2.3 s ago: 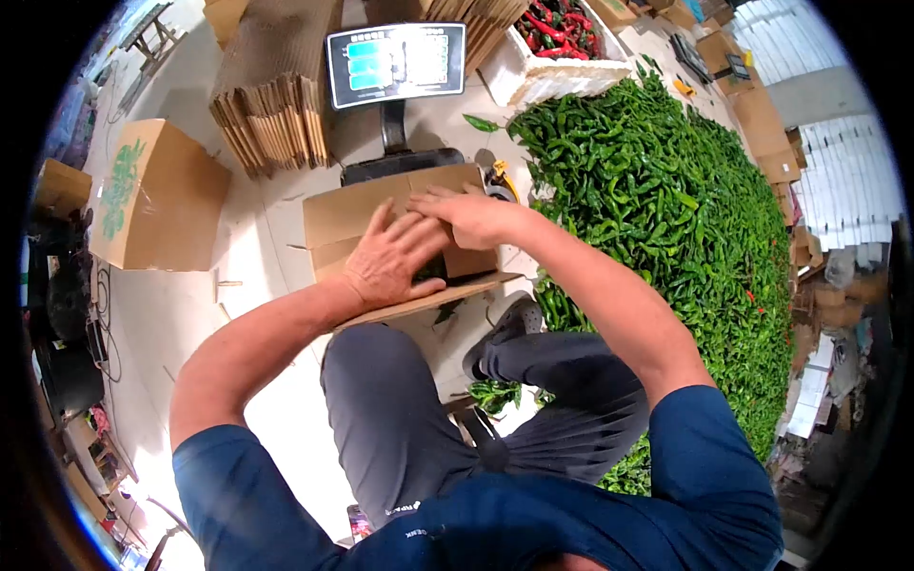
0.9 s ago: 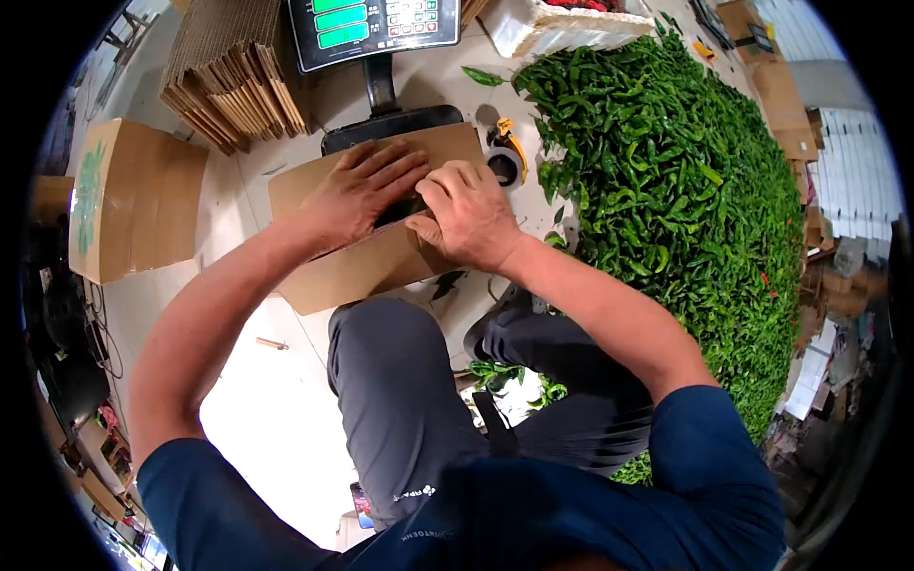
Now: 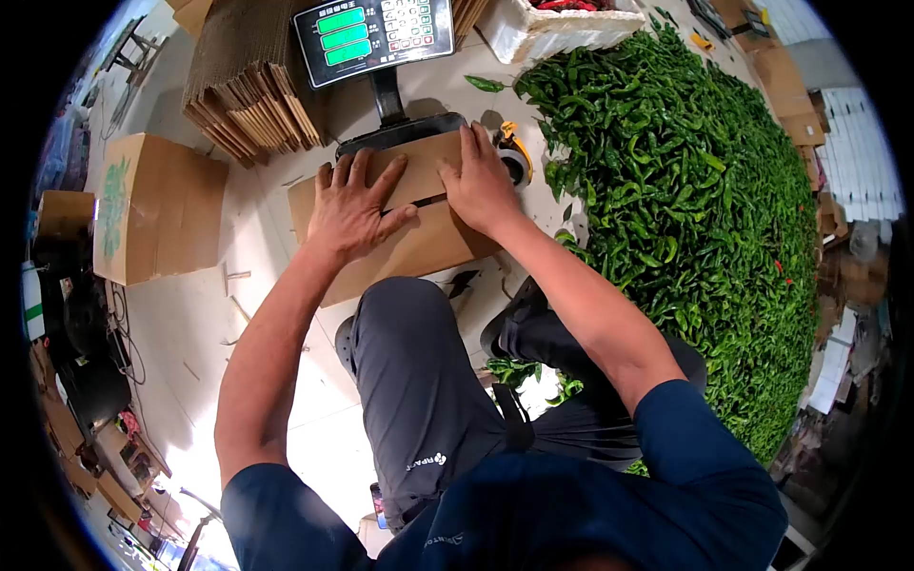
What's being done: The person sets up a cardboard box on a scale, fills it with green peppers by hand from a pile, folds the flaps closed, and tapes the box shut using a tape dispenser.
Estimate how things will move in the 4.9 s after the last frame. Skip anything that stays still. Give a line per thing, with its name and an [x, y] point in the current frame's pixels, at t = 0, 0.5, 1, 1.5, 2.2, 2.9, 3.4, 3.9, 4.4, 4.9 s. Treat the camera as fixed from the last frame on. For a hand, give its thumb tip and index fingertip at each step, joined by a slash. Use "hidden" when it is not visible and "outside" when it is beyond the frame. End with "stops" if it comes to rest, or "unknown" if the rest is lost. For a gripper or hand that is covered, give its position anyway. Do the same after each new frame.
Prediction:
yellow tape dispenser: [514, 157] [514, 157] [514, 157] [514, 157] [522, 151] [449, 191] [447, 183] [449, 182] [411, 198] [365, 216]
left hand: [415, 209]/[396, 156] [418, 198]/[393, 151] [410, 164]/[377, 160] [420, 160]/[388, 153] [404, 155]/[388, 149] [398, 168]/[386, 151] [362, 205]/[386, 215] [366, 196]/[369, 207] [246, 240]/[255, 244] [255, 258]/[267, 257]
right hand: [441, 164]/[464, 132] [434, 168]/[459, 132] [425, 163]/[454, 136] [450, 148]/[470, 128] [536, 152]/[543, 149] [471, 204]/[467, 162] [470, 209]/[469, 164] [472, 209]/[466, 160] [458, 213]/[441, 164] [410, 205]/[388, 180]

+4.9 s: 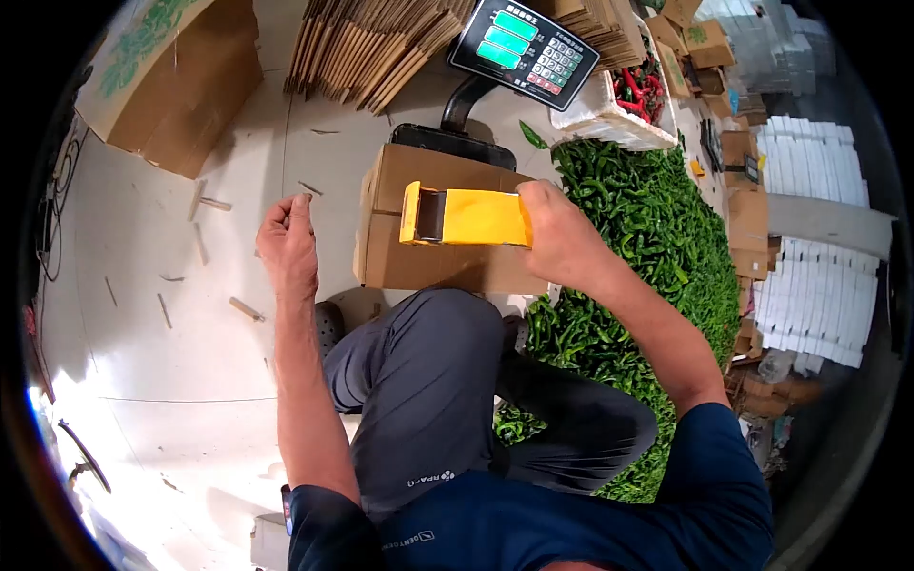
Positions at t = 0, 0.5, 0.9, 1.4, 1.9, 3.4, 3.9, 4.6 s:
brown cardboard box with green print: [451, 224] [443, 224] [442, 223] [448, 223] [456, 229] [477, 223] [475, 222] [488, 224]
yellow tape dispenser: [466, 217] [459, 217] [463, 217] [470, 216] [470, 229] [546, 249] [546, 242] [520, 235]
left hand: [302, 195]/[307, 200] [356, 206]/[356, 210] [355, 208]/[339, 197] [349, 188]/[357, 175] [408, 251]/[427, 169] [544, 259]/[552, 194] [568, 257]/[560, 216] [566, 214]/[575, 182]
right hand: [528, 231]/[524, 201] [515, 232]/[513, 191] [517, 230]/[516, 191] [522, 231]/[520, 192] [530, 245]/[526, 200] [557, 258]/[562, 237] [542, 259]/[549, 222] [530, 248]/[532, 226]

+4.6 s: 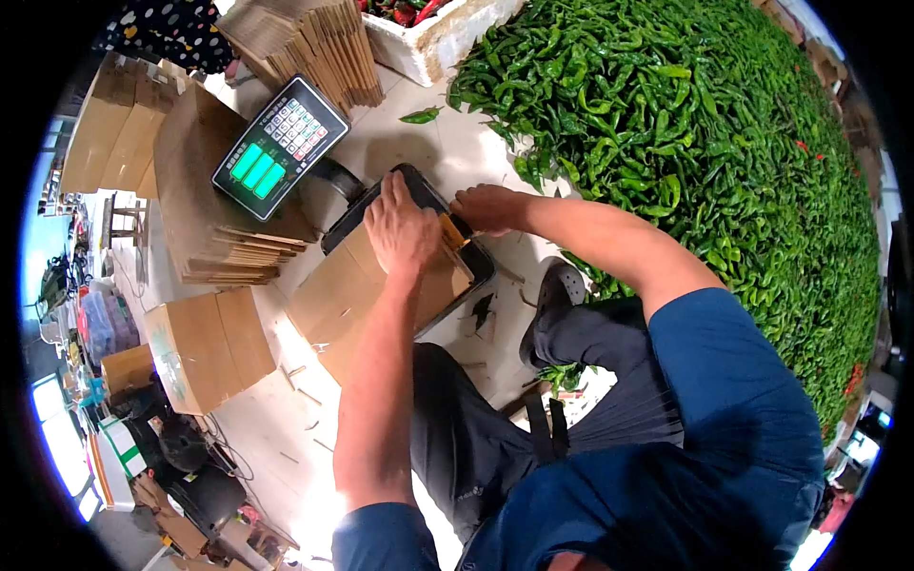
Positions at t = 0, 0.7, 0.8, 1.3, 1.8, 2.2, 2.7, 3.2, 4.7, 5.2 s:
brown cardboard box with green print: [374, 285] [395, 279] [391, 282] [384, 294] [355, 298] [340, 303] [346, 300] [348, 300] [342, 277] [340, 310]
yellow tape dispenser: [456, 226] [465, 140] [474, 123] [465, 198] [430, 236] [487, 249] [437, 254] [476, 340] [472, 353] [431, 302]
left hand: [423, 205]/[401, 172] [416, 206]/[394, 182] [382, 239]/[360, 208] [301, 314]/[321, 293] [298, 320]/[320, 309] [281, 312]/[246, 290] [271, 287]/[256, 276] [271, 289]/[256, 279] [279, 276]/[251, 249] [288, 346]/[305, 360]
right hand: [476, 223]/[459, 206] [476, 163]/[480, 145] [477, 124]/[471, 125] [464, 206]/[446, 206] [434, 254]/[430, 239] [491, 249]/[487, 246] [430, 231]/[423, 224] [452, 329]/[454, 313] [445, 348]/[453, 334] [410, 286]/[421, 279]

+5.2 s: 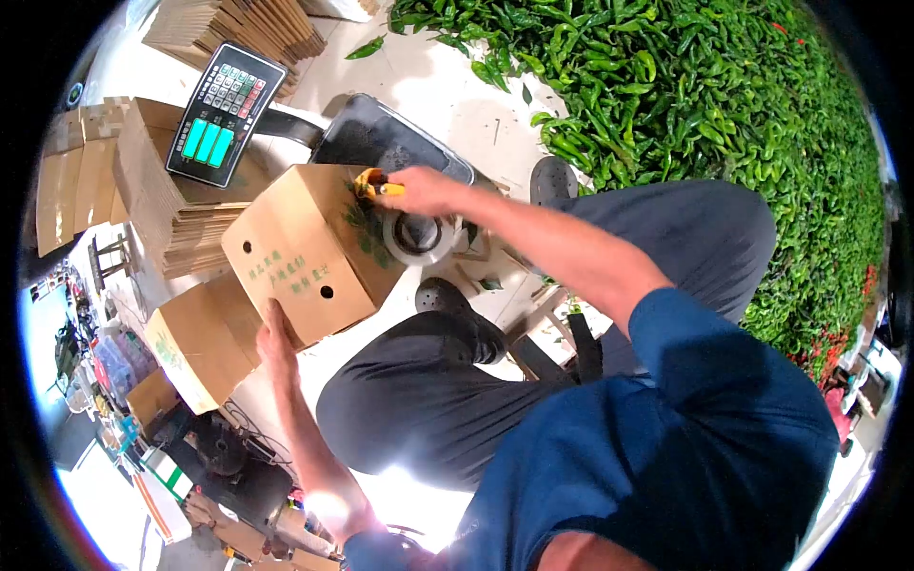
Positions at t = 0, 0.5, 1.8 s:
yellow tape dispenser: [407, 217] [441, 273] [434, 202]
left hand: [268, 300]/[292, 312] [293, 312]/[315, 305] [250, 281]/[251, 281]
right hand: [379, 205]/[392, 197] [437, 259]/[432, 246] [426, 235]/[406, 230]

